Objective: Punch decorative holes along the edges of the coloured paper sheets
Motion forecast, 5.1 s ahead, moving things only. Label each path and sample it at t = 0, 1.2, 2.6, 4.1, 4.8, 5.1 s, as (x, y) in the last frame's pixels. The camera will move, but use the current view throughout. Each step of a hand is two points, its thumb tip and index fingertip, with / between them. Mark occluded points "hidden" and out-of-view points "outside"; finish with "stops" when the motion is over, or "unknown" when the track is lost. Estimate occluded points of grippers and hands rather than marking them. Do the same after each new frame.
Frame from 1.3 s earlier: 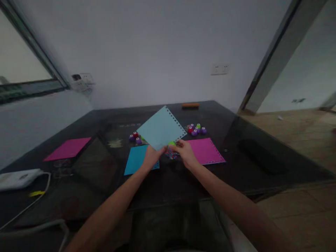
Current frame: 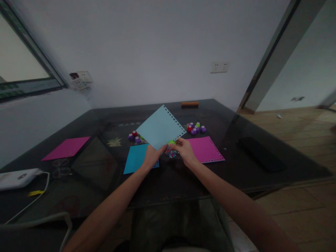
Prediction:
pale blue paper sheet: (161, 129) (154, 125) (154, 126) (155, 127) (159, 129) (160, 129)
green craft punch: (172, 143) (178, 136) (172, 144) (178, 137) (203, 126) (201, 133)
left hand: (166, 145)/(165, 141) (163, 140)/(162, 142) (162, 141)/(162, 142) (160, 141)/(160, 144) (162, 143)/(162, 147) (163, 144)/(162, 148)
right hand: (169, 145)/(170, 141) (181, 131)/(176, 137) (173, 138)/(171, 145) (175, 142)/(176, 134) (201, 127)/(203, 124) (200, 134)/(200, 130)

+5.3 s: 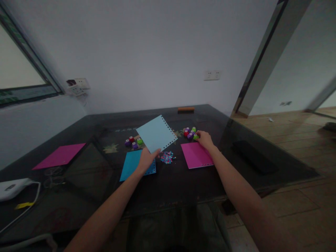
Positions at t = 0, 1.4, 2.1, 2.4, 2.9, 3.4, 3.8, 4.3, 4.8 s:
pale blue paper sheet: (157, 135) (169, 137) (171, 139) (174, 139) (192, 139) (200, 149) (199, 151) stops
left hand: (160, 149)/(159, 154) (160, 147)/(161, 149) (160, 148)/(161, 152) (159, 146)/(161, 151) (167, 148)/(170, 153) (183, 160)/(188, 156) (183, 161)/(185, 157) (186, 164)/(186, 156) (186, 166)/(187, 158)
right hand: (197, 139)/(195, 134) (179, 140)/(180, 139) (181, 138)/(181, 138) (182, 139)/(182, 137) (200, 139)/(202, 137) (208, 147)/(208, 145) (207, 149)/(208, 146) stops

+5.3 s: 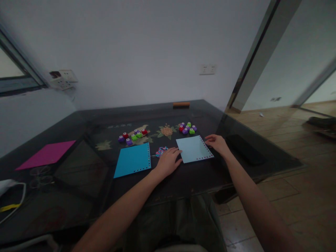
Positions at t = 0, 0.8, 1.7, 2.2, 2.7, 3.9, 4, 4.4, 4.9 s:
left hand: (181, 160)/(182, 152) (182, 160)/(183, 152) (182, 151)/(183, 147) (180, 150)/(181, 145) (180, 150)/(181, 144) (130, 156)/(129, 147) (131, 159)/(130, 146) stops
right hand: (206, 143)/(206, 140) (205, 143)/(205, 141) (206, 142)/(205, 141) (206, 142)/(205, 142) (206, 142)/(205, 141) (141, 149)/(145, 142) (141, 153)/(144, 143) (144, 150)/(144, 143) (145, 148)/(147, 147)

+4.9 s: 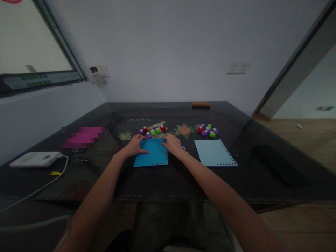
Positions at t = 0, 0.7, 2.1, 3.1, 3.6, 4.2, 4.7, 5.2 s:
bright blue paper sheet: (152, 152) (152, 144) (184, 133) (185, 135) (187, 133) stops
red craft punch: (145, 130) (145, 130) (145, 130) (145, 130) (145, 130) (145, 130) (145, 128) (144, 122)
left hand: (149, 153)/(148, 140) (145, 134)/(145, 133) (177, 140)/(175, 145) (178, 141)/(176, 145) (172, 137)/(171, 143) (144, 126)/(144, 124) (146, 131)/(145, 128) (147, 125)/(143, 123)
right hand: (162, 144)/(164, 143) (164, 135)/(170, 139) (190, 141)/(189, 140) (189, 143)/(188, 140) (191, 141)/(190, 138) stops

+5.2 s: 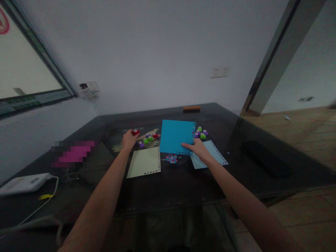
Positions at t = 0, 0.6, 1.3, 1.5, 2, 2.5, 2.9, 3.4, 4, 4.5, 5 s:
bright blue paper sheet: (177, 137) (186, 128) (185, 129) (183, 129) (182, 130) (180, 131) stops
red craft punch: (135, 132) (168, 145) (168, 149) (168, 149) (170, 151) stops
left hand: (139, 134)/(135, 133) (173, 147)/(173, 145) (172, 149)/(174, 147) (173, 150)/(172, 147) (175, 152)/(174, 147) (174, 150)/(173, 148) stops
right hand: (181, 144)/(181, 141) (187, 137)/(187, 132) (187, 138)/(187, 136) (186, 139)/(185, 137) (184, 139)/(184, 137) (183, 141)/(182, 140) (182, 141)/(182, 140) (179, 145)/(182, 140) (179, 146)/(182, 138) stops

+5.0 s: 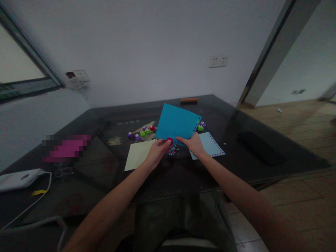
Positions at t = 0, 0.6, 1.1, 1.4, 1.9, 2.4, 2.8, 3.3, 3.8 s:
bright blue paper sheet: (177, 125) (177, 125) (177, 125) (177, 124) (177, 125) (177, 125) (177, 125) (177, 125) (170, 121)
right hand: (176, 137)/(181, 128) (176, 138)/(181, 129) (176, 138)/(180, 127) (176, 138)/(180, 127) (176, 138)/(180, 128) (176, 138)/(180, 128) (176, 138)/(180, 127) (176, 138)/(180, 128) (178, 138)/(174, 132)

